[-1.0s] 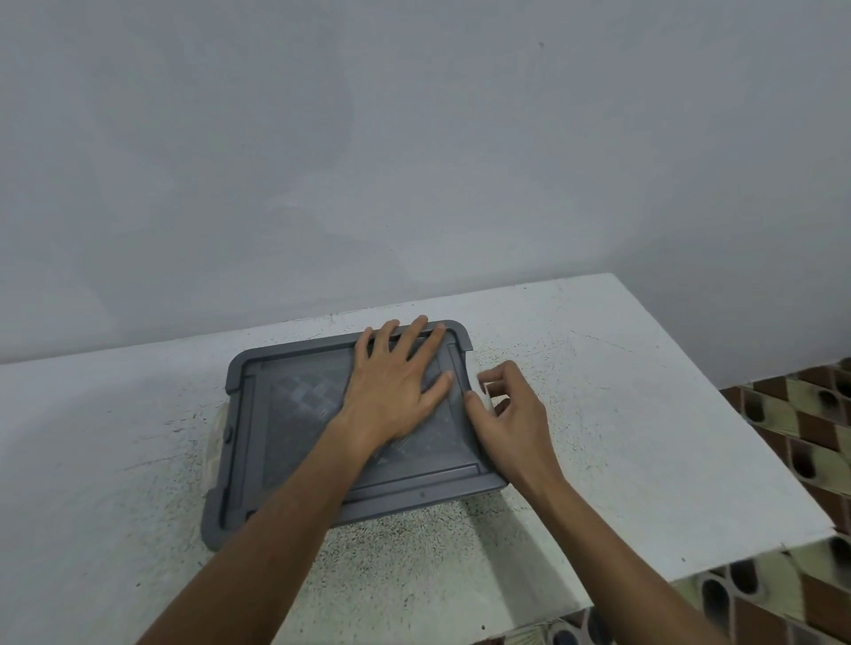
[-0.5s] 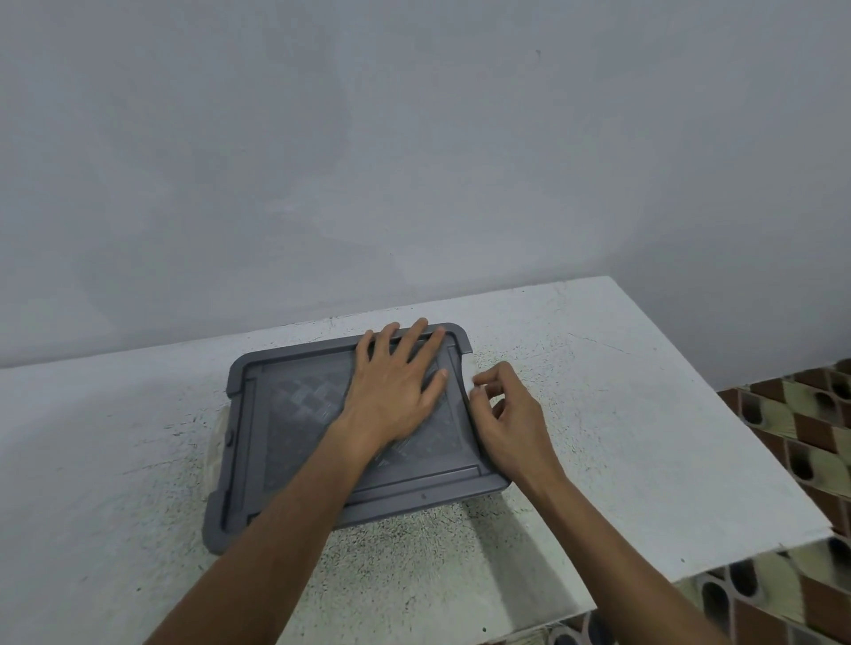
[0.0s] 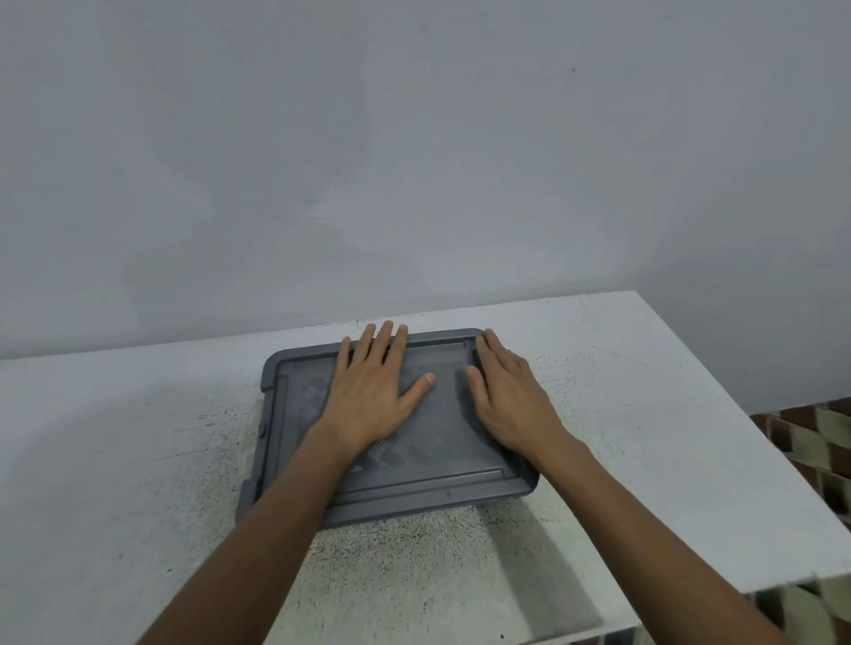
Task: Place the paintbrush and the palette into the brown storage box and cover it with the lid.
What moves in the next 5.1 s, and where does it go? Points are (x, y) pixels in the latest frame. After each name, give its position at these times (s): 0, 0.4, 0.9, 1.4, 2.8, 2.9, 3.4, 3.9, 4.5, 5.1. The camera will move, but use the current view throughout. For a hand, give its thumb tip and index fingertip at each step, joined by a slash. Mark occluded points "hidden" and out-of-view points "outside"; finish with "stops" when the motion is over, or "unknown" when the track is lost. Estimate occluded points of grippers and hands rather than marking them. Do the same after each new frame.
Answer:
brown storage box with gray lid: (388, 423) (394, 424) (386, 427) (395, 425) (396, 425) (396, 424) (392, 420) (386, 421) (382, 426) (386, 399)
left hand: (432, 373)/(404, 323) (414, 377)/(391, 324) (338, 388)/(290, 343) (287, 376)/(267, 336) (282, 415)/(277, 414) (283, 414)/(274, 415) (279, 413)/(275, 371) (332, 429)/(306, 368) (366, 539)/(326, 420) (367, 494)/(333, 393)
right hand: (469, 368)/(478, 336) (454, 351)/(467, 340) (421, 350)/(445, 355) (328, 375)/(342, 345) (283, 395)/(282, 353) (284, 394)/(281, 354) (295, 404)/(307, 356) (412, 401)/(421, 350) (414, 515)/(421, 430) (410, 482)/(423, 403)

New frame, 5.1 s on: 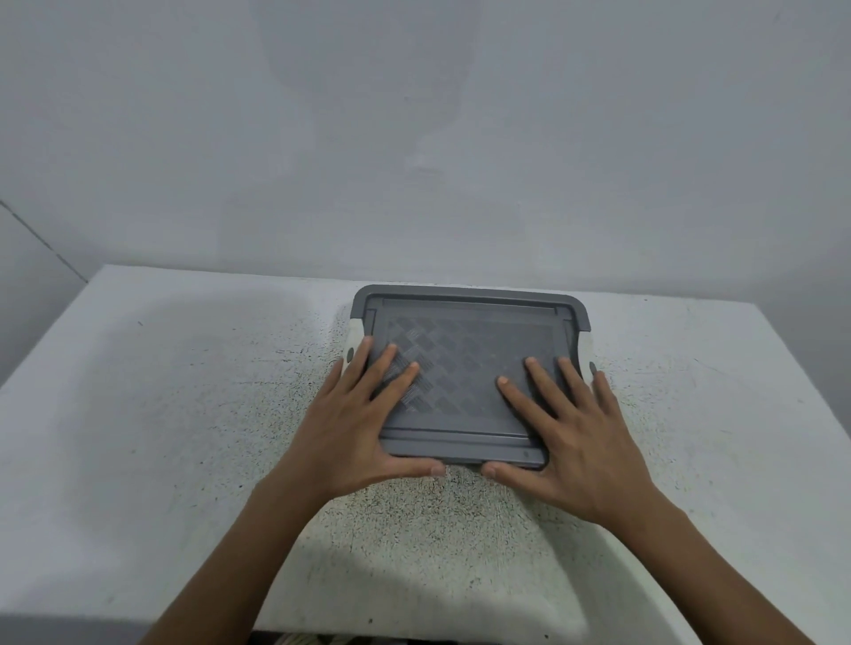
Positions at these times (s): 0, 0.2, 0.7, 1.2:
brown storage box with gray lid: (471, 375) (471, 347) (471, 299) (471, 279)
left hand: (442, 468)/(416, 357) (443, 427)/(419, 329) (447, 359)/(426, 281) (453, 329)/(430, 260)
right hand: (485, 465)/(505, 385) (485, 424)/(504, 355) (488, 357)/(504, 297) (490, 327)/(503, 274)

